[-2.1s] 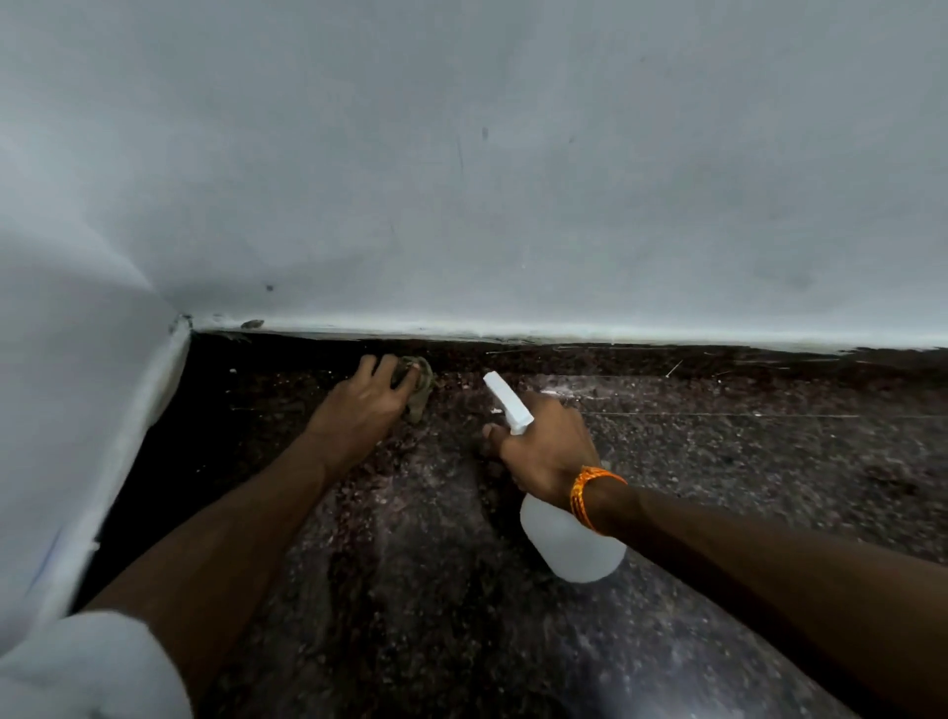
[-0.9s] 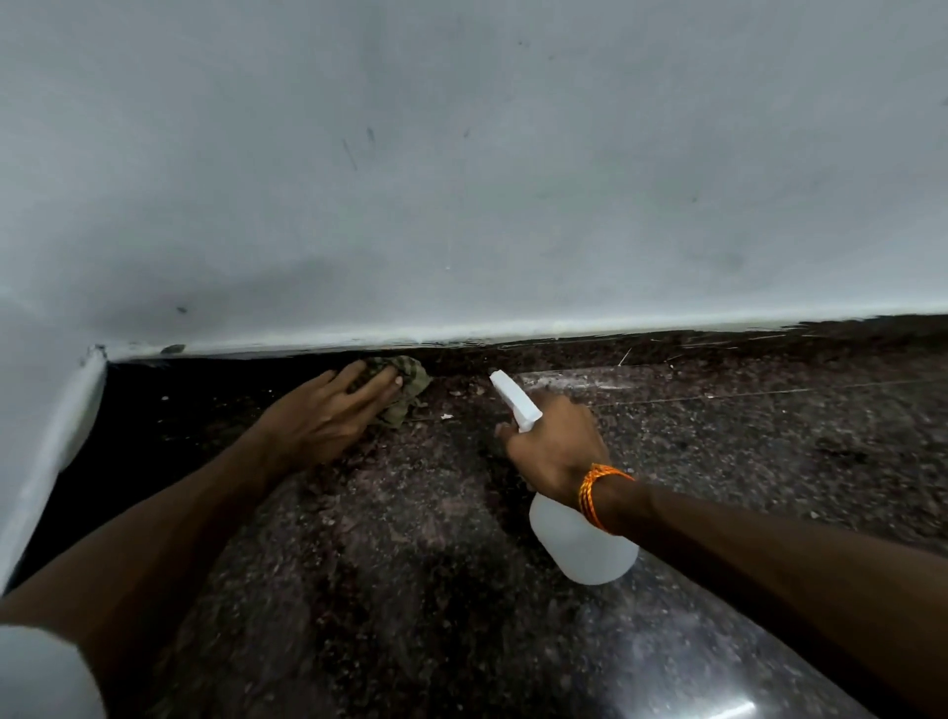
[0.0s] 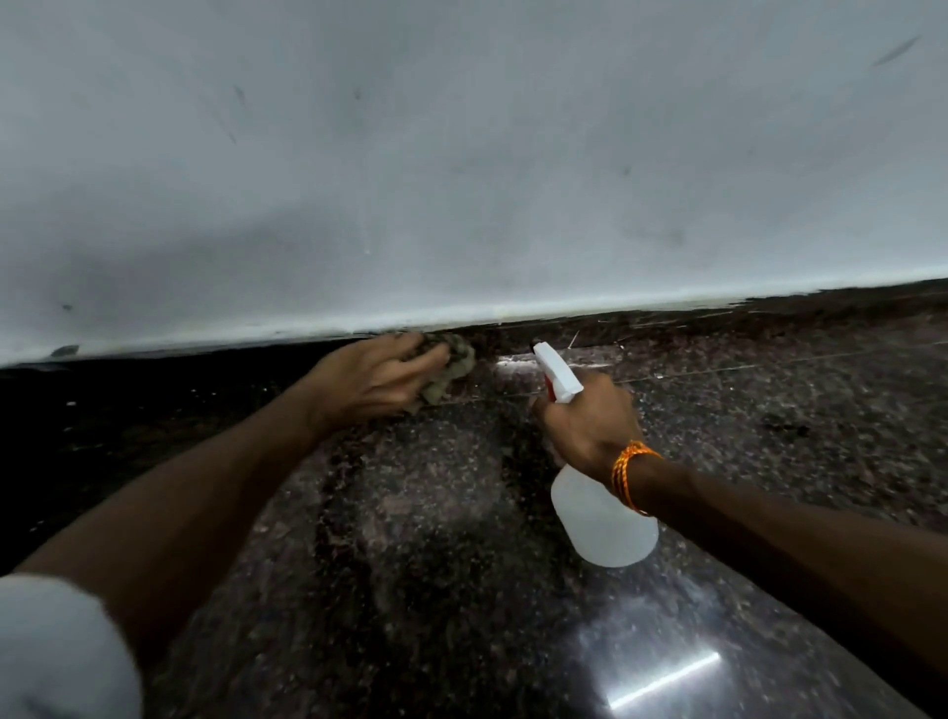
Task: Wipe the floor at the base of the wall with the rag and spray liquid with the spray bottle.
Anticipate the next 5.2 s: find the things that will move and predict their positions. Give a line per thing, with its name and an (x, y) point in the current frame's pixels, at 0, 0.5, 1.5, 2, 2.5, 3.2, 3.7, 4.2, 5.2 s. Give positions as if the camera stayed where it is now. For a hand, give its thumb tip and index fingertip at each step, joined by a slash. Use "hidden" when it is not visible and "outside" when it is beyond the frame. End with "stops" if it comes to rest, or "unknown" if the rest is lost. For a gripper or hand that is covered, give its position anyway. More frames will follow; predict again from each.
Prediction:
olive-brown rag: (449, 363) (484, 356) (590, 356) (573, 359) (578, 356) (621, 355) (608, 358) (749, 342) (754, 337)
white spray bottle with red trigger: (592, 485) (633, 483) (763, 482) (648, 490) (657, 491) (704, 488) (729, 473) (761, 470) (883, 471)
left hand: (409, 363)/(425, 353) (457, 385)/(454, 367) (568, 359)/(564, 345) (556, 346)/(537, 342) (573, 346)/(544, 341) (600, 334)/(605, 319) (584, 348)/(582, 336) (732, 333)/(709, 324) (743, 324)/(723, 312)
right hand: (540, 397)/(552, 410) (568, 405)/(578, 400) (719, 387)/(729, 400) (639, 404)/(636, 413) (652, 409)/(637, 415) (698, 406)/(711, 408) (738, 396)/(727, 400) (758, 392)/(776, 402) (890, 393)/(859, 398)

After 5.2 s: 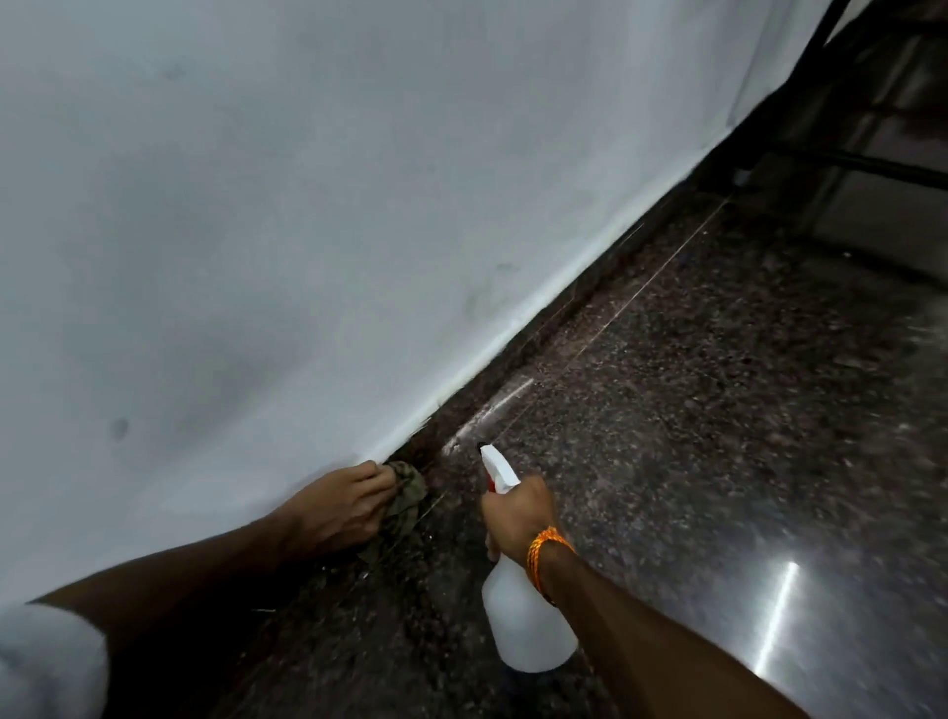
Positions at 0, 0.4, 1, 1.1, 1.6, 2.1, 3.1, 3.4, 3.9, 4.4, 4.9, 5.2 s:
olive-brown rag: (404, 494) (450, 459) (433, 456) (448, 452) (456, 455) (528, 376) (543, 359) (574, 327) (585, 315) (602, 298) (641, 254) (626, 282)
white spray bottle with red trigger: (520, 583) (506, 563) (511, 526) (512, 526) (544, 490) (561, 493) (645, 394) (656, 375) (678, 323) (686, 321) (700, 312) (700, 301)
left hand: (378, 500)/(367, 491) (406, 471)/(394, 469) (410, 483)/(383, 495) (423, 460)/(398, 471) (430, 453)/(408, 451) (491, 387)/(479, 382) (502, 376)/(490, 375) (551, 317)/(530, 323) (559, 315)/(542, 319) (588, 292)/(572, 294) (627, 252)/(613, 258) (599, 279)/(585, 280)
right hand: (486, 507)/(481, 515) (479, 492)/(483, 475) (486, 456)/(490, 462) (488, 459)/(493, 458) (524, 426)/(532, 414) (550, 430)/(548, 427) (615, 337)/(597, 340) (615, 325)/(610, 338) (649, 278)/(640, 283) (657, 277)/(645, 282) (674, 272)/(670, 277) (680, 261)/(678, 260)

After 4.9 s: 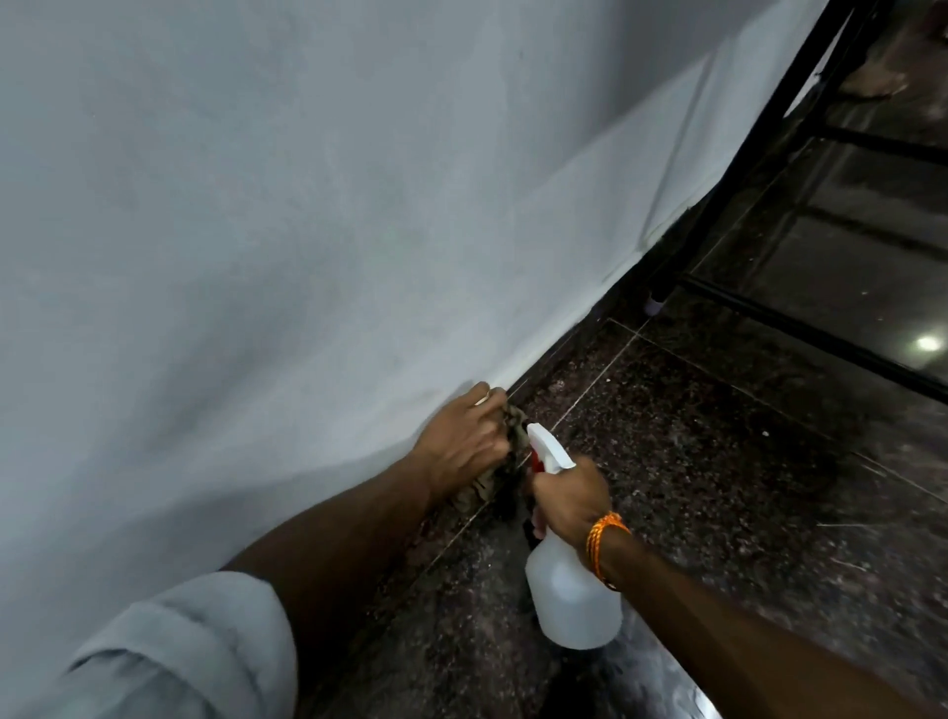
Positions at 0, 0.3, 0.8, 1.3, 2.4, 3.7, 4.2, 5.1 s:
olive-brown rag: (511, 439) (491, 474) (519, 441) (585, 362) (558, 473) (585, 347) (506, 477) (534, 409)
white spray bottle with red trigger: (566, 557) (566, 543) (583, 534) (595, 493) (631, 470) (645, 497) (611, 512) (634, 526)
left hand: (491, 438)/(478, 439) (453, 474)/(440, 467) (496, 438)/(476, 434) (555, 371)/(544, 371) (553, 509)/(551, 437) (575, 378)/(585, 356) (476, 539)/(466, 525) (511, 418)/(511, 399)
right hand: (540, 485)/(533, 497) (549, 471)/(543, 477) (569, 457)/(569, 461) (588, 420)/(590, 426) (612, 397)/(612, 399) (625, 427)/(616, 429) (583, 441)/(574, 402) (595, 455)/(589, 456)

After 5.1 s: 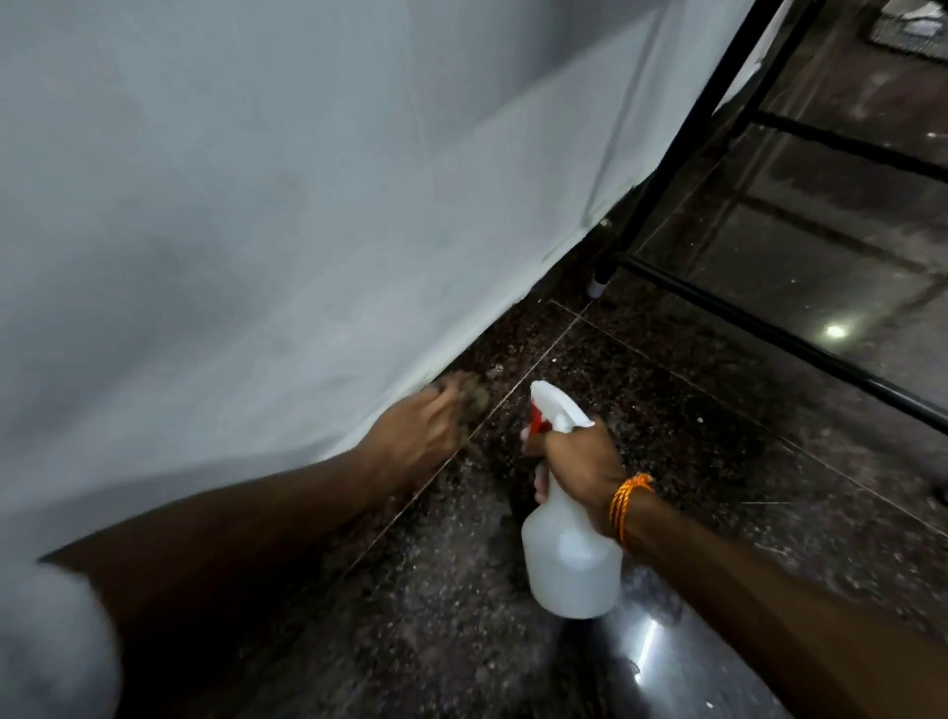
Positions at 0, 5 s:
olive-brown rag: (468, 396) outside
white spray bottle with red trigger: (567, 522) outside
left hand: (443, 407)/(444, 385) outside
right hand: (530, 447)/(524, 447) outside

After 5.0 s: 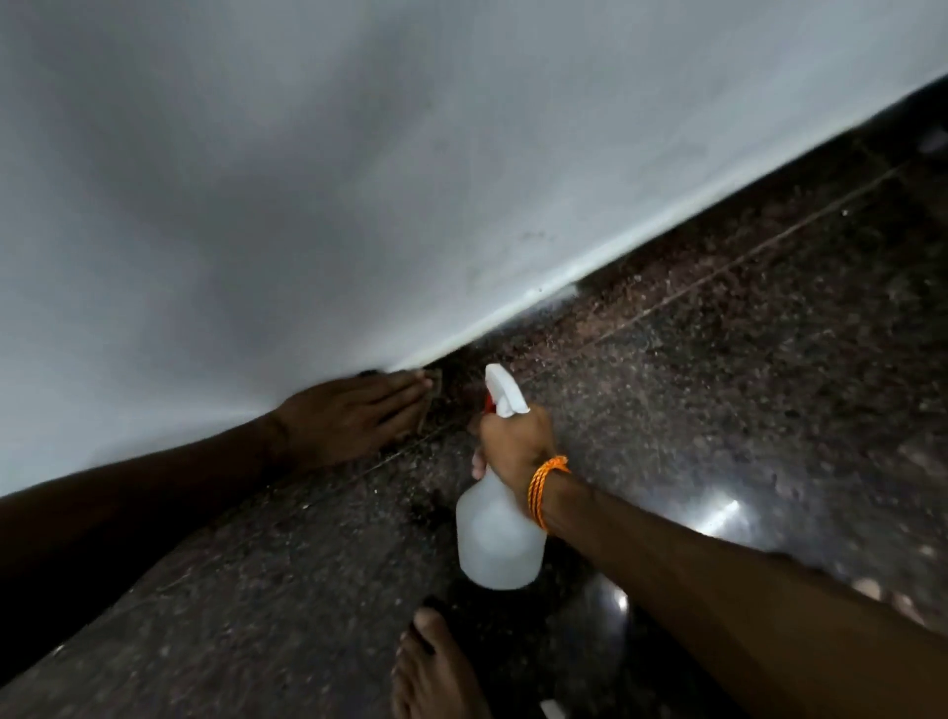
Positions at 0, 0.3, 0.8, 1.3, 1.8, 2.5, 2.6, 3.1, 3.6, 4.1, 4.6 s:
olive-brown rag: (430, 394) (508, 344) (449, 384) (337, 450) (424, 400) (224, 486) (231, 492) (344, 442) (313, 472) (177, 549) (164, 549)
white spray bottle with red trigger: (499, 500) (521, 489) (503, 533) (410, 570) (414, 562) (344, 610) (347, 622) (338, 625) (318, 671) (240, 689) (216, 715)
left hand: (392, 409)/(415, 385) (477, 371)/(475, 359) (429, 404)/(428, 385) (315, 484)/(325, 443) (399, 419)/(399, 400) (174, 528)/(198, 490) (185, 527)/(210, 490) (322, 469)/(346, 446) (282, 479)/(302, 448) (140, 570)/(168, 524) (111, 570)/(142, 527)
right hand: (485, 423)/(476, 394) (526, 416)/(513, 422) (496, 452)/(490, 459) (398, 495)/(410, 438) (420, 483)/(417, 486) (322, 536)/(326, 526) (320, 551)/(323, 517) (334, 545)/(335, 526) (316, 589)/(318, 573) (229, 604)/(223, 589) (194, 632)/(203, 606)

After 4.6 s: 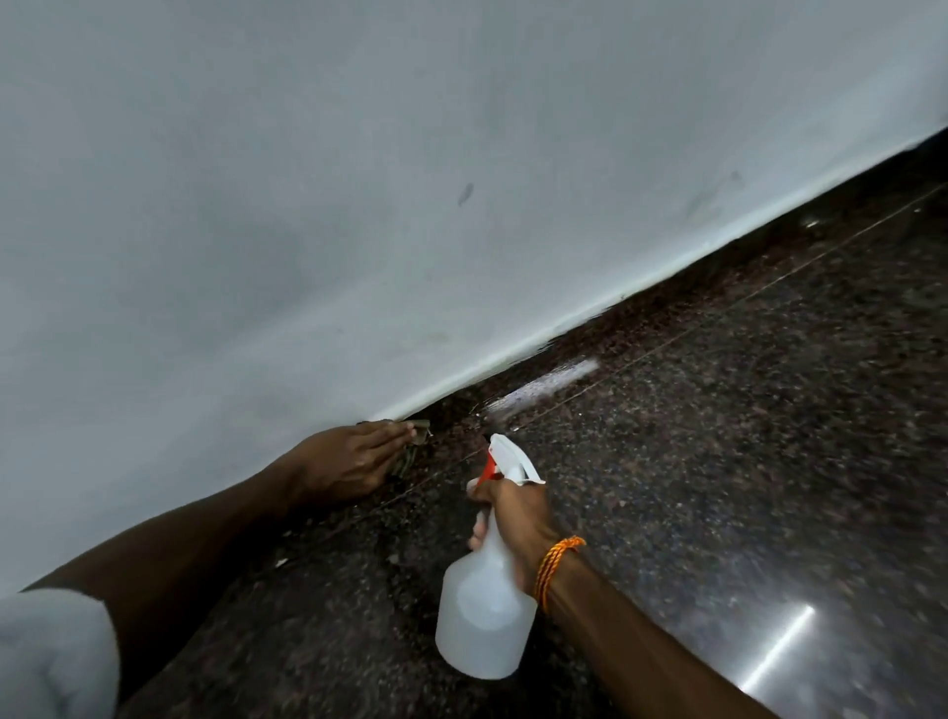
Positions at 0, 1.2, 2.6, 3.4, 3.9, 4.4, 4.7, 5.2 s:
olive-brown rag: (412, 445) (327, 506) (359, 502) (293, 534) (252, 566) (140, 612) (11, 705) (198, 577)
white spray bottle with red trigger: (492, 575) (442, 607) (408, 614) (357, 660) (349, 649) (285, 702) outside (256, 706)
left hand: (383, 448)/(384, 433) (282, 534)/(298, 502) (323, 512)/(336, 495) (283, 516)/(306, 495) (253, 540)/(276, 506) (98, 638)/(131, 599) outside/(1, 692) (182, 615)/(207, 562)
right hand: (471, 492)/(467, 479) (427, 526)/(417, 519) (397, 530)/(389, 524) (328, 577)/(338, 558) (324, 570)/(324, 558) (252, 618)/(243, 617) (173, 676)/(169, 672) (219, 633)/(219, 623)

